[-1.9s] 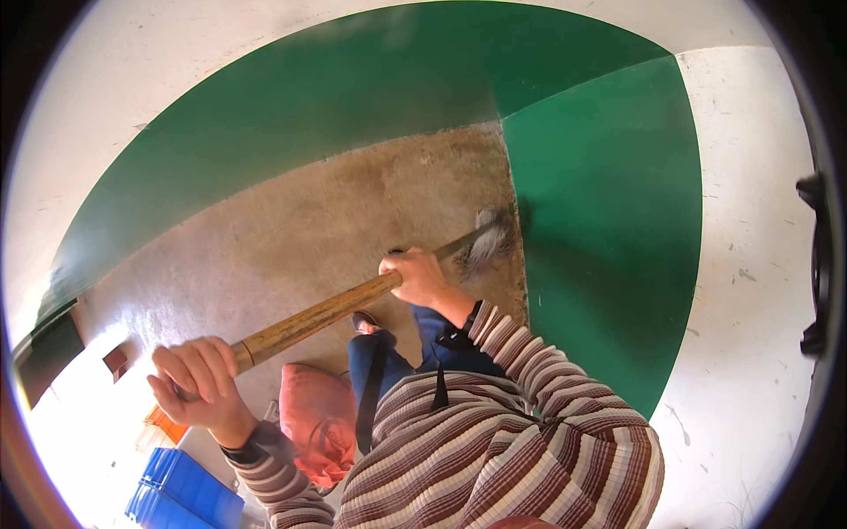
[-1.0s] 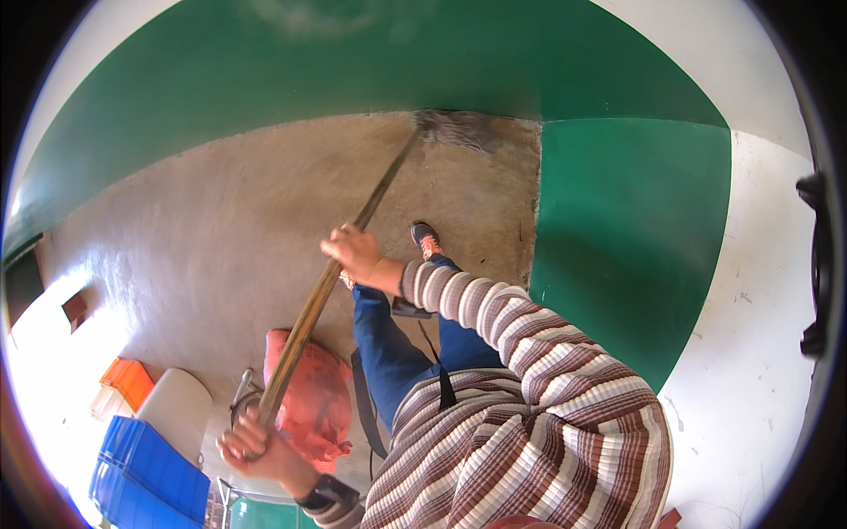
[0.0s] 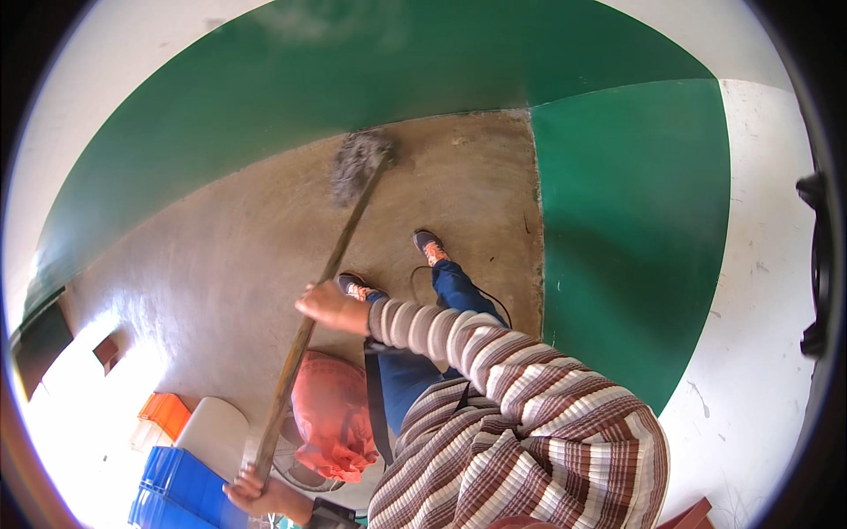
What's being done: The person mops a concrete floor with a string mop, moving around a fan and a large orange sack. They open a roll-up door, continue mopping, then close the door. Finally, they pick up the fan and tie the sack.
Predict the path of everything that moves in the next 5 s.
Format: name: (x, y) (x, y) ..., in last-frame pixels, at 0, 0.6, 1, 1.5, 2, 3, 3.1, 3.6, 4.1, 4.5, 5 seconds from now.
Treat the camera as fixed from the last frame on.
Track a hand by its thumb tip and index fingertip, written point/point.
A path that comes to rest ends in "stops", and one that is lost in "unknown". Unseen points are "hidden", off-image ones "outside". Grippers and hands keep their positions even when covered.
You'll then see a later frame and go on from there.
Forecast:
wooden-handled string mop: (332, 268) (492, 184) (542, 194) (545, 242) (540, 170) (223, 333) (212, 344) (241, 364) (366, 266) (472, 218) (522, 267)
left hand: (224, 487)/(248, 497) (383, 255)/(391, 284) (533, 101)/(510, 141) (604, 159)/(582, 187) (484, 258)/(479, 305) (247, 527)/outside (253, 527)/outside outside (237, 469)/(263, 479) (328, 261)/(339, 297) (550, 200)/(540, 222)
right hand: (310, 309)/(311, 310) (481, 174)/(482, 171) (511, 200)/(513, 192) (505, 249)/(510, 248) (506, 161)/(509, 164) (238, 351)/(241, 350) (230, 360)/(233, 359) (255, 401)/(252, 399) (353, 299)/(352, 294) (463, 204)/(469, 206) (503, 278)/(506, 279)

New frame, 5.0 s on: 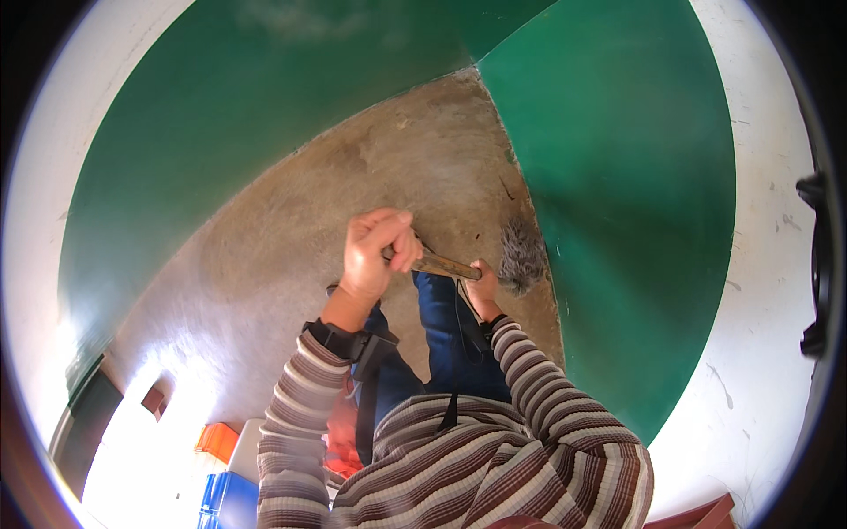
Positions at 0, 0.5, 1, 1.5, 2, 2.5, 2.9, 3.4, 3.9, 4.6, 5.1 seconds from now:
wooden-handled string mop: (457, 268) (413, 217) (305, 284) (246, 410) (279, 447) (322, 437) (352, 454) (408, 451) (485, 408) (314, 391) (388, 376)
left hand: (408, 210)/(399, 244) (172, 372)/(219, 393) (220, 453)/(247, 466) outside outside outside/(336, 528) outside outside (560, 497)/(571, 498) (407, 414)/(401, 416) (515, 445)/(503, 445)
right hand: (468, 269)/(471, 269) (428, 193)/(430, 195) (330, 243)/(330, 246) (272, 410)/(274, 410) (309, 449)/(308, 451) (337, 393)/(335, 396) (360, 415)/(361, 416) (436, 452)/(437, 452) (515, 428)/(515, 428) (337, 381)/(335, 380) (437, 396)/(435, 396)

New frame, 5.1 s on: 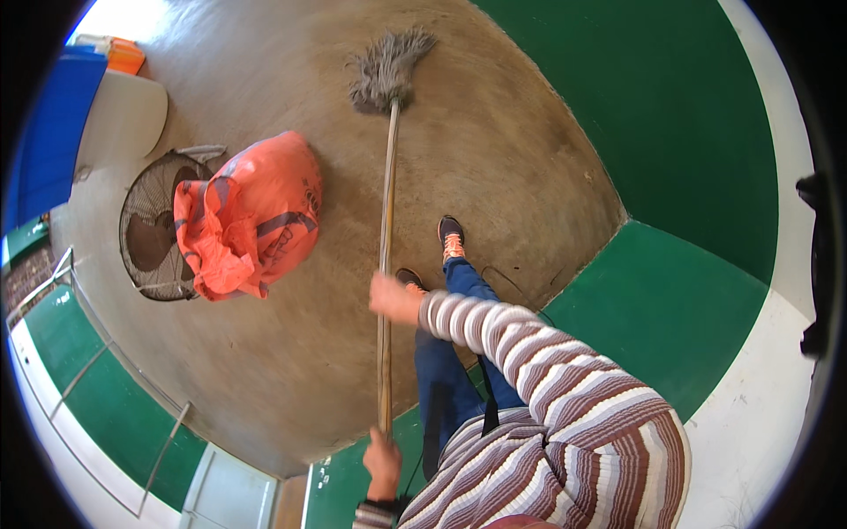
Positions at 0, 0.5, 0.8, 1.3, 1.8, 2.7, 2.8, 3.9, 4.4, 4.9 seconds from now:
wooden-handled string mop: (386, 231) (433, 265) (526, 237) (550, 244) (489, 52) outside outside (431, 12) outside (511, 107)
left hand: (392, 444)/(376, 432) (303, 462)/(293, 446) (379, 312)/(377, 298) (492, 300)/(474, 295) (271, 126)/(251, 137) outside outside (547, 145)/(542, 153) (530, 74)/(508, 71) (623, 336)/(604, 337)
right hand: (387, 308)/(385, 307) (378, 330)/(380, 329) (484, 250)/(484, 248) (533, 242)/(534, 242) (433, 97)/(434, 93) outside outside (436, 47)/(441, 49) (437, 10)/outside (523, 161)/(529, 153)

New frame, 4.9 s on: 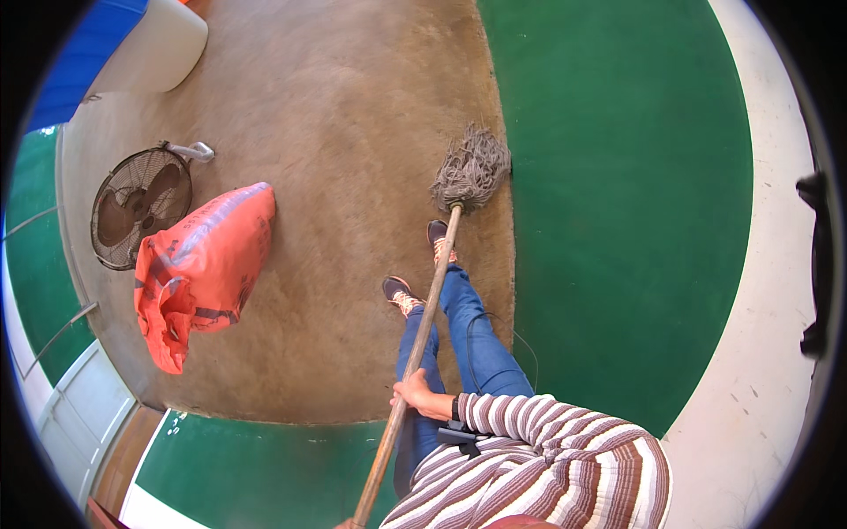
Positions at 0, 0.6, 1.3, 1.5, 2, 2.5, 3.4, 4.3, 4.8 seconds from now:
wooden-handled string mop: (422, 337) (363, 148) (361, 249) (377, 332) (325, 249) (262, 166) (313, 131) (302, 94) (326, 105)
left hand: (361, 525)/(354, 517) (398, 307)/(391, 309) (414, 474)/(409, 478) (442, 522)/(437, 525) (427, 442)/(422, 446) (340, 330)/(334, 345) (320, 384)/(305, 376) (268, 327)/(263, 318) (251, 362)/(252, 360)
right hand: (396, 385)/(410, 375) (365, 171)/(371, 145) (381, 347)/(382, 347) (411, 439)/(409, 438) (367, 322)/(367, 322) (301, 209)/(298, 211) (316, 214)/(315, 214) (286, 182)/(287, 182) (297, 195)/(294, 197)

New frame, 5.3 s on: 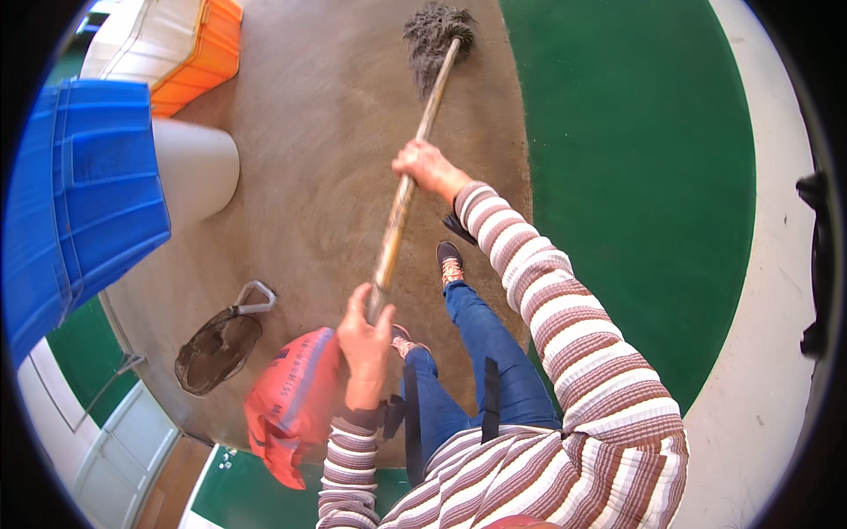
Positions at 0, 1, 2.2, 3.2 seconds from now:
wooden-handled string mop: (420, 139) (481, 251) outside outside
left hand: (387, 310)/(367, 293) (481, 122)/(475, 178) unknown
right hand: (404, 176)/(405, 177) (461, 261)/(473, 251) outside outside

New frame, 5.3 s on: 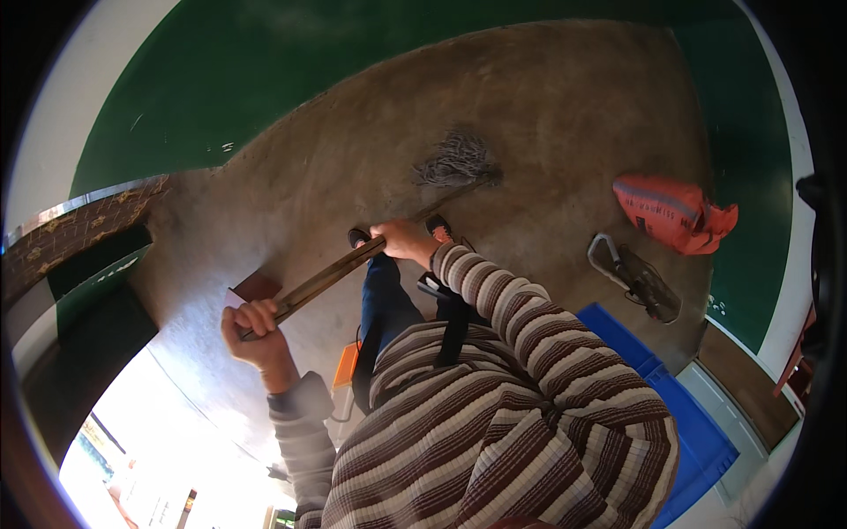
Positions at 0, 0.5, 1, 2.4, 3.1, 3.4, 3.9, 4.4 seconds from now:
wooden-handled string mop: (368, 249) (458, 224) (226, 211) (230, 186) (256, 139) (165, 245) (155, 303) (164, 245)
left hand: (221, 317)/(240, 335) (369, 215)/(364, 253) (119, 282)/(132, 307) (129, 286)/(140, 296) (161, 157)/(168, 179) (109, 309)/(119, 324) (155, 392)/(161, 398) (187, 298)/(194, 298)
right hand: (375, 247)/(373, 243) (467, 219)/(469, 217) (275, 200)/(267, 198) (262, 202)/(264, 188) (320, 132)/(318, 130) (218, 222)/(214, 224) (198, 309)/(195, 311) (183, 250)/(183, 250)

